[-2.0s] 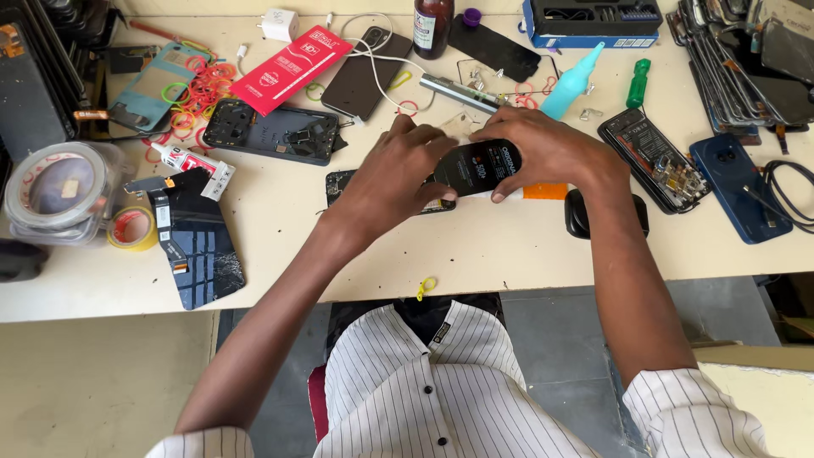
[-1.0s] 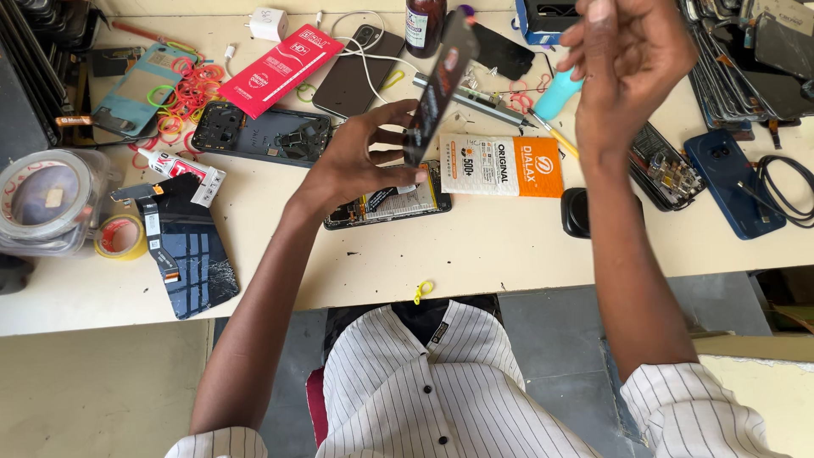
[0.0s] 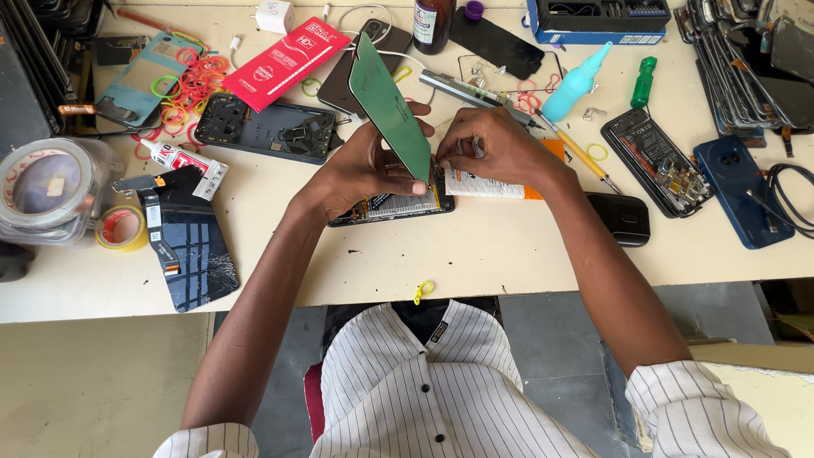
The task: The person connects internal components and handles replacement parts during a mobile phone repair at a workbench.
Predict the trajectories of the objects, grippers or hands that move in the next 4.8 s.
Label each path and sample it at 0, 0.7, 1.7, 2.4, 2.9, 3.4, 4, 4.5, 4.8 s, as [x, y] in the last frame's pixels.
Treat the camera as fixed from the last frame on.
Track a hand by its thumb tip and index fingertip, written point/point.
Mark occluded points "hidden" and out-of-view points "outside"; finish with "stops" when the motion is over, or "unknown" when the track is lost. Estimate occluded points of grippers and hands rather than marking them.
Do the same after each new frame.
replacement phone screen with green backing: [390, 111] [419, 124] [351, 143] [355, 159] [352, 180] [354, 191] stops
left hand: [425, 200]/[423, 110] [429, 208]/[428, 136] [408, 202]/[396, 133] [325, 136]/[330, 103] [342, 224]/[330, 145] [343, 239]/[328, 169] [420, 179]/[430, 166] stops
right hand: [446, 169]/[438, 159] [447, 175]/[440, 163] [412, 157]/[414, 131] [405, 163]/[408, 146] [397, 171]/[397, 156] [414, 149]/[409, 138] [444, 169]/[437, 157] stops

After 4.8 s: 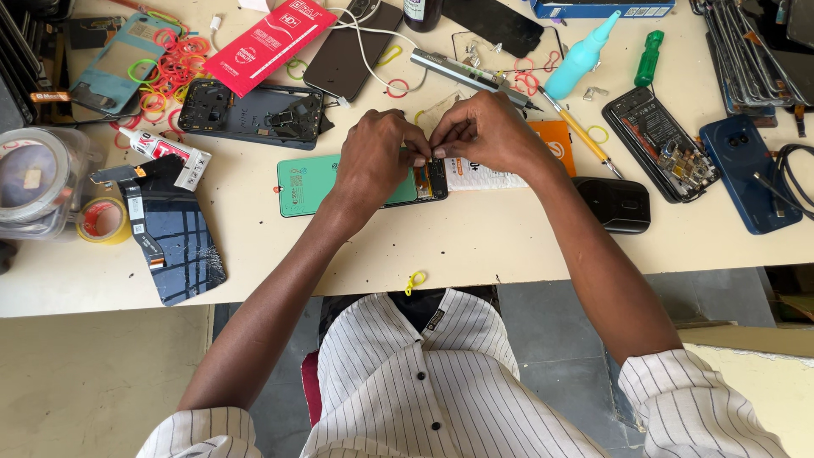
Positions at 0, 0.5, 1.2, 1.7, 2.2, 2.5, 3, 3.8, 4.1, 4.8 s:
left hand: [416, 163]/[425, 154] [421, 161]/[423, 137] stops

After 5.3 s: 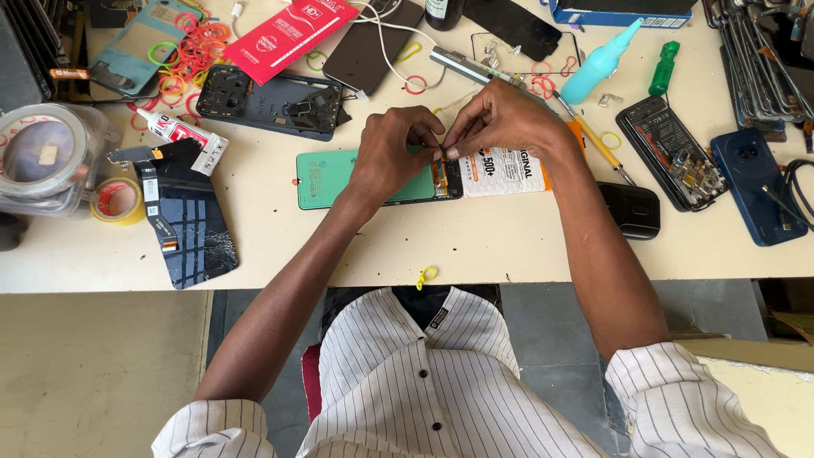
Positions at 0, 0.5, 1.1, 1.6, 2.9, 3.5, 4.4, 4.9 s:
replacement phone screen with green backing: [365, 177] [362, 176] [364, 177] [363, 177] [363, 177] [356, 179] [337, 178] [337, 178]
orange and white DIALAX packet: [520, 162] [520, 162] [520, 162] [520, 162] [520, 162] [550, 145] [536, 144] [532, 156]
black power bank with built-in cable: [619, 210] [619, 210] [619, 210] [619, 210] [619, 210] [619, 210] [619, 210] [589, 201]
opened phone body with exposed battery: [399, 179] [399, 179] [399, 179] [399, 179] [399, 179] [389, 178] [371, 177] [371, 177]
left hand: [434, 156]/[437, 136] [432, 157]/[438, 136] [436, 157]/[438, 137] [437, 157]/[438, 138] [437, 154]/[441, 125] [438, 212]/[437, 145] [565, 215]/[573, 150] [564, 236]/[579, 177]
right hand: [455, 159]/[450, 143] [451, 160]/[449, 143] [452, 157]/[449, 141] [449, 160]/[448, 144] [457, 126]/[455, 115] [517, 180]/[490, 117] [565, 98]/[558, 74] [525, 116]/[524, 97]

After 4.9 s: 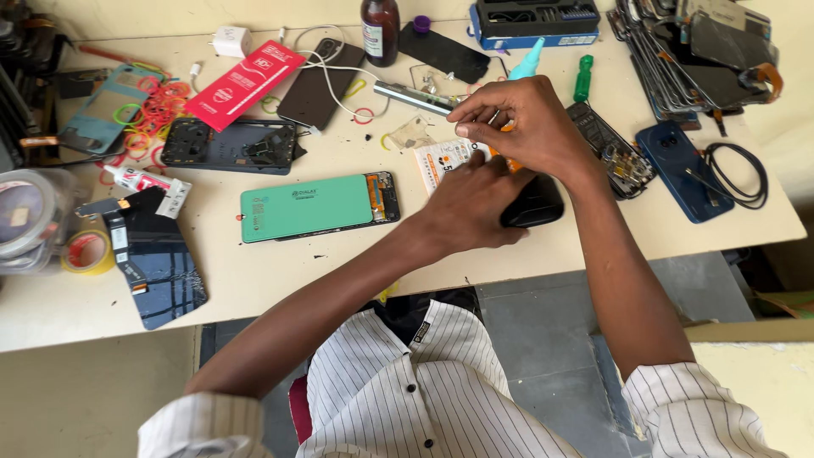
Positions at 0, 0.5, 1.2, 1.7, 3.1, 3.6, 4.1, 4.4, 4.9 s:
black power bank with built-in cable: [528, 200] [389, 190] [374, 178] [372, 172] [414, 138] [489, 179] [489, 176] [488, 174] [496, 182]
left hand: [517, 236]/[522, 182] [386, 184]/[406, 146] [367, 176]/[379, 117] [348, 142]/[375, 108] [375, 97]/[412, 113] [395, 225]/[385, 158] [391, 230]/[391, 176] stops
right hand: [460, 132]/[457, 116] [449, 430]/[406, 406] [407, 144]/[411, 137] [376, 180]/[379, 137] [393, 160]/[409, 120] [454, 197]/[436, 173] [419, 196]/[417, 164] [407, 194]/[400, 181] [414, 203]/[406, 194]

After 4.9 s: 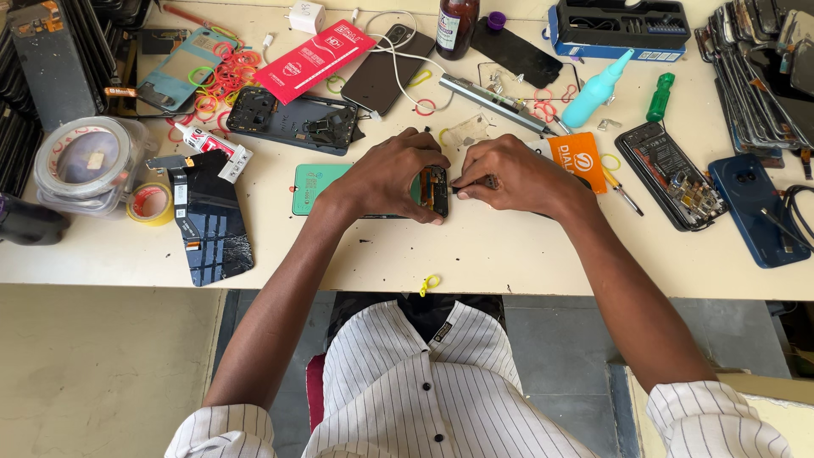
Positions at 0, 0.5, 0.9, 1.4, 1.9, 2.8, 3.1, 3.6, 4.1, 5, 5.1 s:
replacement phone screen with green backing: [357, 190] [357, 188] [353, 190] [356, 188] [360, 189] [360, 190] [364, 192] [355, 192] [348, 182] [489, 144] [502, 153]
left hand: [432, 227]/[443, 169] [431, 227]/[441, 167] [430, 226]/[442, 164] [433, 225]/[440, 156] [434, 223]/[435, 174] [436, 221]/[436, 166] [354, 143]/[342, 138] [319, 159]/[308, 142] [325, 142]/[307, 102] [459, 219]/[472, 126] [466, 216]/[483, 130]
right hand: [464, 200]/[457, 190] [461, 200]/[453, 186] [462, 198]/[458, 189] [458, 203]/[456, 184] [466, 197]/[467, 188] [462, 192]/[461, 173] [399, 218]/[386, 159] [354, 236]/[325, 154] [346, 221]/[320, 134] [498, 188]/[524, 59] [513, 198]/[526, 71]

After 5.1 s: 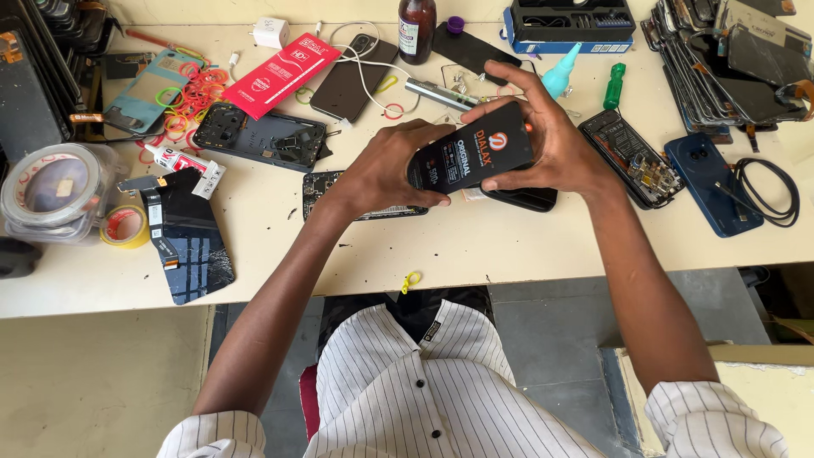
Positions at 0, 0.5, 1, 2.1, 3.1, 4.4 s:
replacement phone screen with green backing: [471, 150] [481, 178] [469, 188] [467, 185] [473, 180] [462, 180]
orange and white DIALAX packet: [518, 157] [518, 157] [518, 157] [518, 157] [518, 157] [512, 134]
left hand: [442, 213]/[452, 129] [449, 218]/[462, 151] [427, 135]/[425, 128] [429, 219]/[435, 157] [417, 227]/[429, 149] [495, 207]/[516, 136]
right hand: [485, 192]/[486, 71] [495, 110]/[488, 87] [446, 108]/[441, 113] [447, 144]/[447, 139] [531, 221]/[505, 124] [526, 128]/[523, 114]

